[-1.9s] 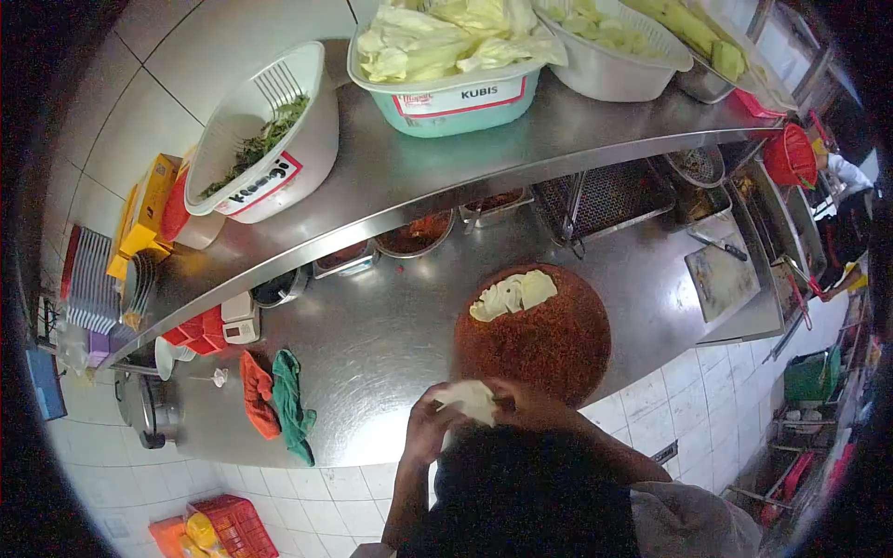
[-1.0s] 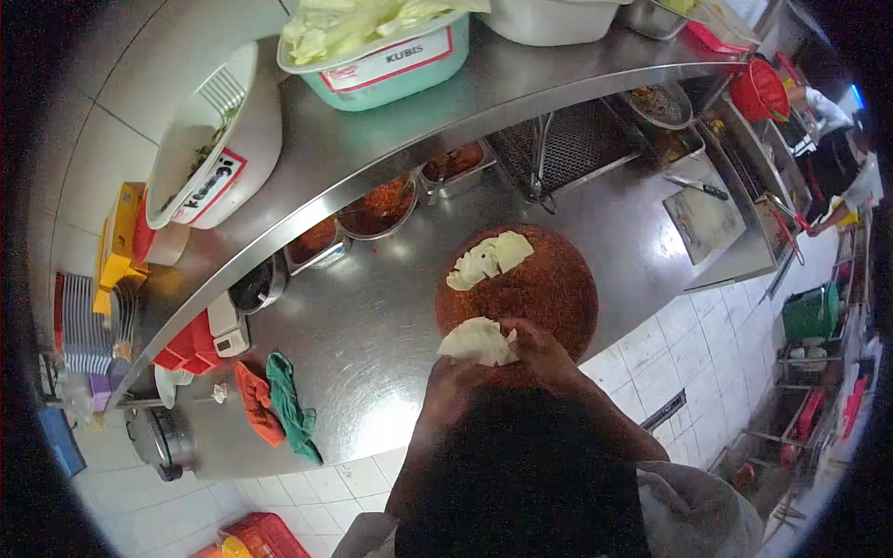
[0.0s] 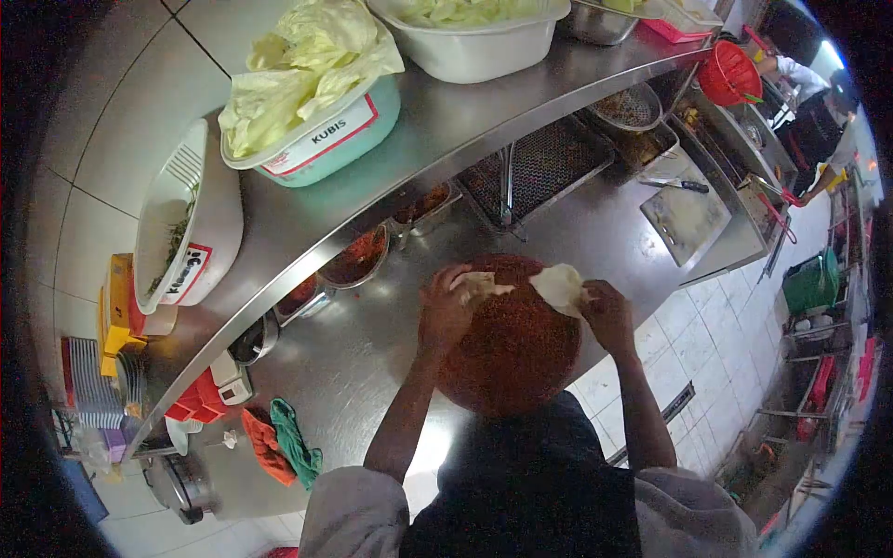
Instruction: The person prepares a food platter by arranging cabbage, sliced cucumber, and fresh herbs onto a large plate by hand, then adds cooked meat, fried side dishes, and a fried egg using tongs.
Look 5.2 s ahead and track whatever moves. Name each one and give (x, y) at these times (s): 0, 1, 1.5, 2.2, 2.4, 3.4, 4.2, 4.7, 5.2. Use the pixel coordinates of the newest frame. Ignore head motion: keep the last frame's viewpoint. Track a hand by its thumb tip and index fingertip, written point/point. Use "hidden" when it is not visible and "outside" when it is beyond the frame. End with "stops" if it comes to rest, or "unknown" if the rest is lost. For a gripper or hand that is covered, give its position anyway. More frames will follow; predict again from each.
broad pale cabbage leaf: (558, 287) (514, 272) (514, 283) (509, 338) (509, 345) (506, 342) (564, 316) (553, 295) (521, 265)
small cabbage leaf piece: (484, 285) (414, 370) (416, 368) (460, 348) (464, 350) (456, 355) (484, 285) (493, 277) (487, 275)
left hand: (481, 297)/(476, 288) (404, 384)/(397, 380) (407, 381)/(401, 378) (445, 339)/(441, 328) (450, 338)/(446, 328) (451, 349)/(445, 344) (481, 288)/(468, 282) (483, 277)/(473, 273) (470, 283)/(466, 274)
right hand: (580, 301)/(584, 288) (535, 273)/(534, 260) (543, 295)/(549, 277) (531, 340)/(534, 320) (530, 342)/(532, 321) (530, 343)/(532, 324) (583, 332)/(587, 316) (569, 310)/(577, 292) (544, 274)/(548, 256)

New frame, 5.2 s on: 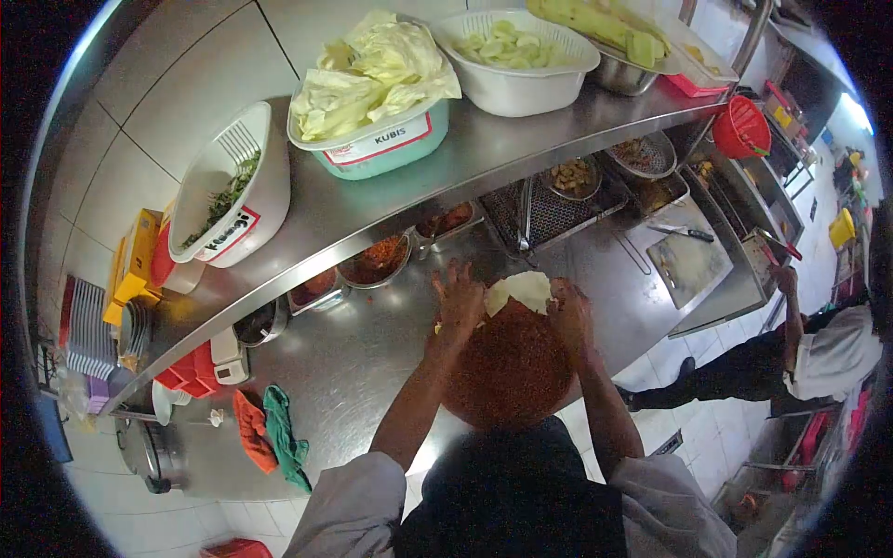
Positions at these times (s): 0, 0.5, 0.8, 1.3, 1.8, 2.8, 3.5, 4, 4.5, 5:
small cabbage leaf piece: (497, 297) (487, 351) (454, 361) (472, 361) (486, 319) (481, 304) stops
pale cabbage leaf: hidden hidden hidden hidden hidden hidden hidden hidden (312, 77) (284, 53)
left hand: (480, 303)/(477, 294) (473, 346)/(473, 337) (451, 376)/(452, 363) (460, 372)/(465, 356) (482, 313)/(477, 308) (463, 306)/(460, 296) (459, 309)/(458, 300) (403, 343)/(394, 324) (347, 362)/(343, 355) (327, 369)/(331, 363)
right hand: (550, 301)/(556, 284) (552, 302)/(555, 286) (541, 300)/(536, 284) (543, 304)/(542, 289) (506, 321)/(503, 306) (499, 302)/(498, 292) (501, 305)/(505, 294) (611, 215)/(611, 197) (330, 98)/(307, 82) (351, 14)/(347, 1)

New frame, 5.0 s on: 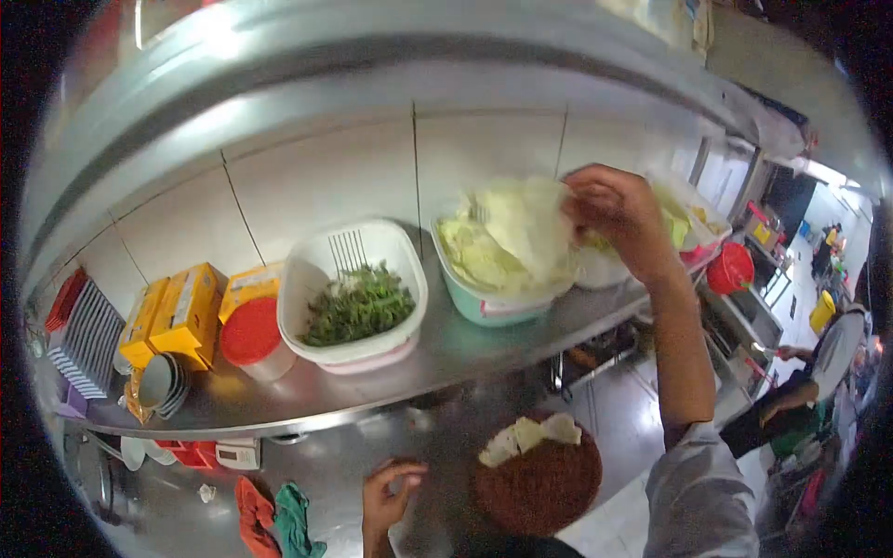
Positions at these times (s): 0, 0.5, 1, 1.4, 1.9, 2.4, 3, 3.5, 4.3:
pale cabbage leaf: (527, 227) (543, 530) (560, 444) (547, 424) stops
left hand: (422, 478)/(421, 472) (533, 527)/(536, 504) (548, 445)/(557, 438) (544, 416)/(547, 407) (538, 421)/(546, 407) (479, 447)/(473, 437) (489, 454)/(483, 446) (441, 467)/(432, 458) outside
right hand: (568, 214)/(562, 199) (569, 506)/(561, 501) (565, 446)/(569, 431) (556, 431)/(562, 419) (548, 432)/(557, 411) (591, 428)/(595, 423) (584, 422)/(583, 420) (668, 350)/(668, 343) (377, 294)/(379, 289)

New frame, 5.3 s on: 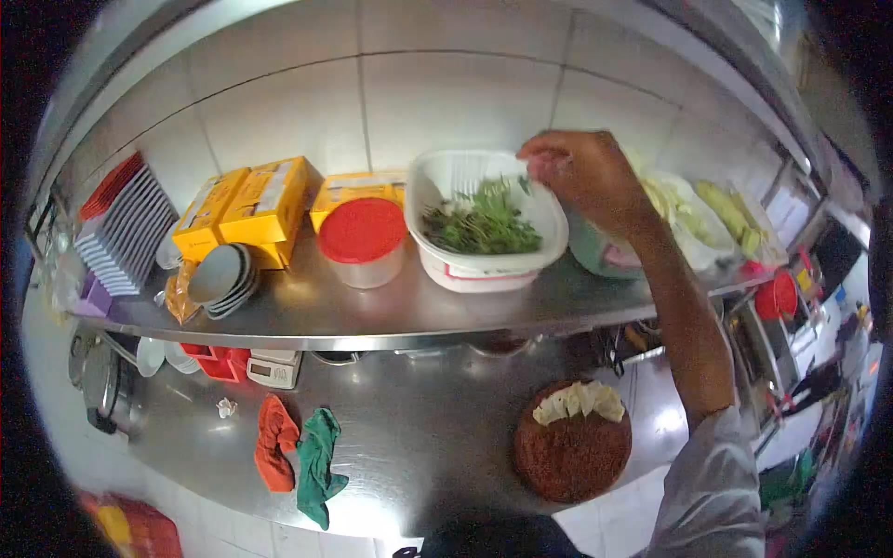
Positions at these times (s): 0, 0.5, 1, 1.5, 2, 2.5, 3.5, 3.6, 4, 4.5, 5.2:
green basil sprig: (527, 181) (562, 399) (556, 405) (553, 409) (553, 408) (553, 408) (553, 408) (553, 408) hidden hidden hidden
left hand: (410, 537)/(413, 532) (409, 555)/(409, 552) (398, 543)/(400, 543) (404, 552)/(406, 551) (406, 547)/(407, 545) (364, 553)/(378, 544) (405, 307)/(418, 274) (417, 415)/(435, 387) (552, 420)/(556, 410) (532, 396)/(538, 386) (411, 216)/(455, 174)
right hand: (536, 169)/(530, 161) (569, 417)/(573, 413) (565, 422)/(567, 417) (564, 422)/(568, 418) (568, 427)/(572, 423) (506, 200)/(495, 199) (562, 145)/(546, 121) (659, 181)/(646, 152) (652, 487)/(650, 483) (671, 520)/(668, 514) (702, 249)/(701, 248)

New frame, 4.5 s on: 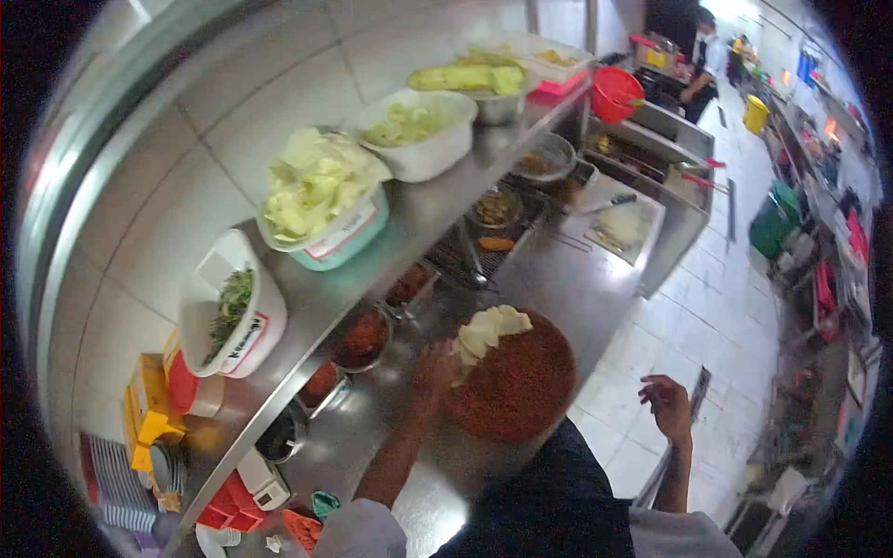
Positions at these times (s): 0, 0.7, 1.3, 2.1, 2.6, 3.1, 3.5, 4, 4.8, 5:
small stack of cucumber slices: hidden hidden hidden (404, 144) (400, 74) (428, 67) (502, 115) (488, 358) (474, 363) (473, 364)
cucumber slice: hidden hidden hidden hidden hidden hidden (412, 59) (448, 373) (460, 376) (461, 377)
left hand: (446, 361)/(444, 349) (169, 369)/(161, 326) (338, 329)/(342, 297) (406, 254)/(424, 219) (396, 137)/(390, 128) (416, 152)/(423, 137) (387, 72)/(377, 72) (447, 382)/(441, 377) (457, 389)/(451, 380) (457, 389)/(451, 382)
right hand: (651, 387)/(644, 382) (434, 141)/(437, 139) (402, 142)/(388, 130) (430, 152)/(394, 152) (413, 86)/(390, 79) (436, 72)/(419, 58) (506, 114)/(492, 106) (491, 355)/(482, 346) (479, 357)/(472, 353) (475, 357)/(468, 352)

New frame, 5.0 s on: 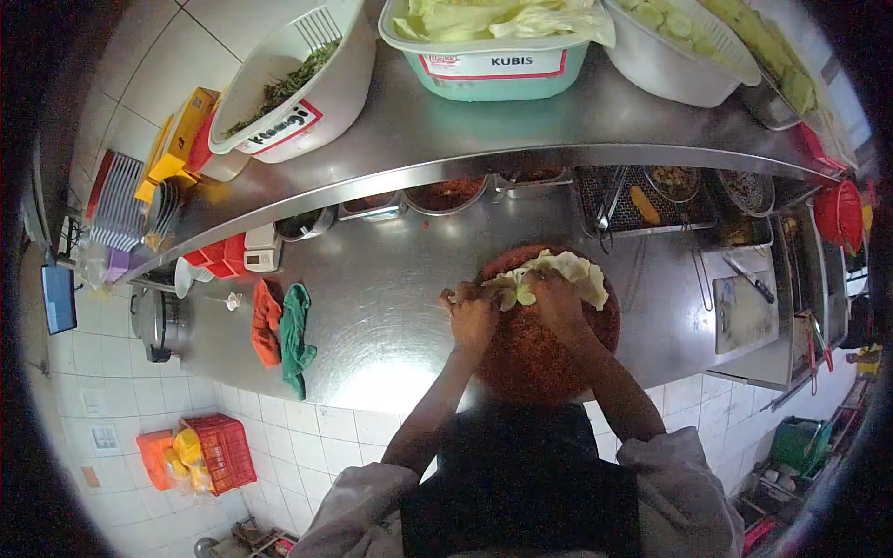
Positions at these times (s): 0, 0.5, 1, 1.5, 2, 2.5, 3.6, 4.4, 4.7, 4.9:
small stack of cucumber slices: (526, 293) (526, 294) (587, 311) (545, 292) (545, 290) (671, 249) hidden hidden hidden hidden
cucumber slice: hidden hidden hidden hidden hidden hidden hidden hidden outside (759, 25)
left hand: (492, 303)/(493, 291) (495, 299)/(494, 290) (529, 308)/(527, 291) (522, 307)/(525, 285) (521, 306)/(522, 280) (527, 313)/(522, 288) (465, 312)/(479, 301) (500, 322)/(504, 303) (504, 330)/(517, 312) (496, 325)/(499, 300)
right hand: (534, 289)/(532, 279) (535, 295)/(531, 284) (576, 318)/(579, 297) (544, 303)/(536, 283) (545, 300)/(540, 279) (661, 274)/(665, 249) (660, 23)/(637, 12) (660, 10)/(658, 0) (653, 4)/outside (726, 25)/(724, 2)

